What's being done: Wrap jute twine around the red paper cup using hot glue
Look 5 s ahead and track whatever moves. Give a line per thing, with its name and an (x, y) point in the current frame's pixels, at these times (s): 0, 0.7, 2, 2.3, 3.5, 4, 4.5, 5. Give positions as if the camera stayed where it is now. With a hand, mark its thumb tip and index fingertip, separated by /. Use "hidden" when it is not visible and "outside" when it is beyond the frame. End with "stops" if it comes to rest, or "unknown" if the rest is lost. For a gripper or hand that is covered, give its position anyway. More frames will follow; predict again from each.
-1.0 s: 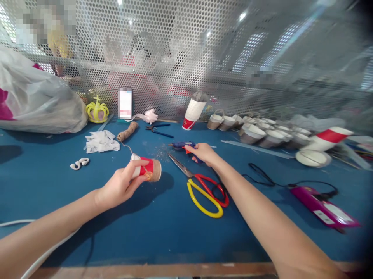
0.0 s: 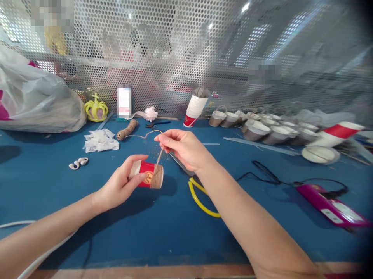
red paper cup: (148, 174) (151, 180) (147, 177) (141, 167) (144, 170) (145, 176) (145, 178) (144, 174)
blue hot glue gun: (189, 148) (189, 148) (189, 148) (189, 148) (189, 148) (189, 148) (186, 146) (193, 134)
left hand: (145, 172)/(146, 158) (144, 181)/(149, 164) (140, 174)/(145, 162) (136, 161)/(139, 153) (138, 160)/(143, 151) (143, 169)/(151, 165) (142, 169)/(146, 167) (140, 169)/(144, 164)
right hand: (158, 138)/(157, 140) (152, 144)/(155, 148) (144, 158)/(147, 162) (153, 143)/(153, 148) (148, 182)/(154, 161) (151, 183)/(154, 165) (187, 144)/(190, 145) (194, 147)/(194, 142)

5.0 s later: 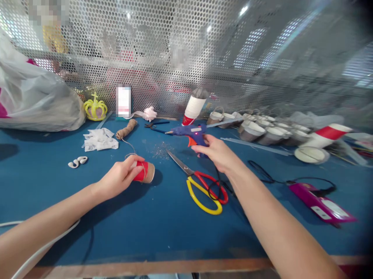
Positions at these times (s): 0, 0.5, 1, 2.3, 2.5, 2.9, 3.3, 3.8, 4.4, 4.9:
blue hot glue gun: (192, 133) (181, 164) (178, 167) (175, 175) (176, 176) (174, 178) (176, 171) (175, 165) (175, 173) (175, 173)
right hand: (192, 147)/(192, 142) (176, 175)/(181, 180) (175, 177)/(180, 183) (176, 183)/(174, 184) (176, 183)/(175, 185) (176, 186)/(174, 186) (175, 179)/(176, 182) (173, 175)/(171, 178) (174, 181)/(178, 187) (174, 182)/(176, 185)

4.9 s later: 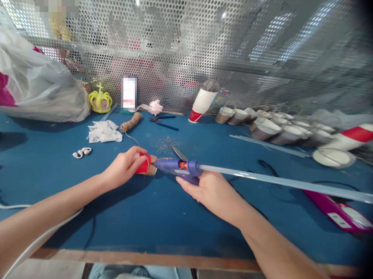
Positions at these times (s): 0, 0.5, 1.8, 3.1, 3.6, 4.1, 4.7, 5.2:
blue hot glue gun: (180, 168) (181, 162) (188, 141) stops
left hand: (144, 157)/(145, 155) (144, 161)/(146, 156) (146, 166)/(150, 160) (144, 154)/(146, 149) (143, 158)/(146, 150) (142, 162)/(147, 153) stops
right hand: (179, 178)/(181, 181) (179, 172)/(185, 178) (159, 133)/(163, 148) (151, 136)/(153, 133) (149, 140)/(151, 138) (146, 145)/(148, 142) (148, 141)/(149, 139) (144, 146)/(146, 145)

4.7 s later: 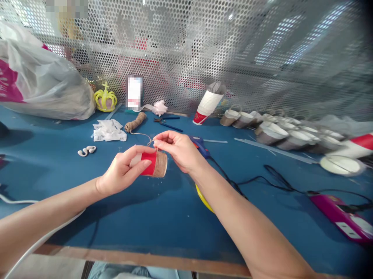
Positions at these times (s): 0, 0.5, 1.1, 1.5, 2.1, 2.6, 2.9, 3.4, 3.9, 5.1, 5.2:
red paper cup: (151, 163) (151, 165) (142, 158) (149, 161) (147, 164) (151, 171) (150, 171) (148, 165) stops
blue hot glue gun: (198, 144) (198, 144) (198, 144) (198, 144) (198, 144) (195, 143) (199, 134) (194, 155) (185, 168) stops
left hand: (148, 162)/(152, 153) (148, 163)/(153, 154) (140, 141)/(143, 144) (148, 159)/(152, 150) (146, 151)/(149, 154) (150, 160)/(150, 162) (148, 158)/(147, 162) (146, 152)/(145, 157) (146, 153)/(146, 156) stops
right hand: (155, 142)/(156, 140) (150, 147)/(152, 146) (142, 165)/(152, 157) (160, 156)/(165, 163) (156, 177)/(159, 180) (195, 147)/(197, 147) (201, 145)/(200, 140) (185, 167)/(181, 163) (179, 176)/(184, 185) (177, 175)/(181, 182) (178, 174)/(180, 180)

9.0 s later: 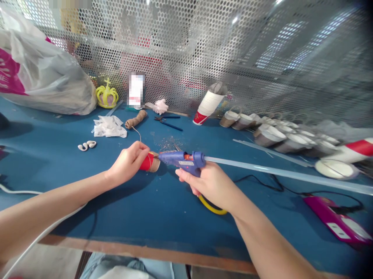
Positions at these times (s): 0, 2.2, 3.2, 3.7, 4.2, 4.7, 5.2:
red paper cup: (149, 162) (143, 155) (154, 164) (158, 165) (158, 168) stops
blue hot glue gun: (184, 160) hidden (193, 138) stops
left hand: (148, 150)/(147, 153) (208, 178)/(205, 162) (156, 174)/(151, 177) (160, 164)/(160, 166) (161, 167)/(160, 171) (161, 166)/(159, 172) (159, 172)/(158, 174)

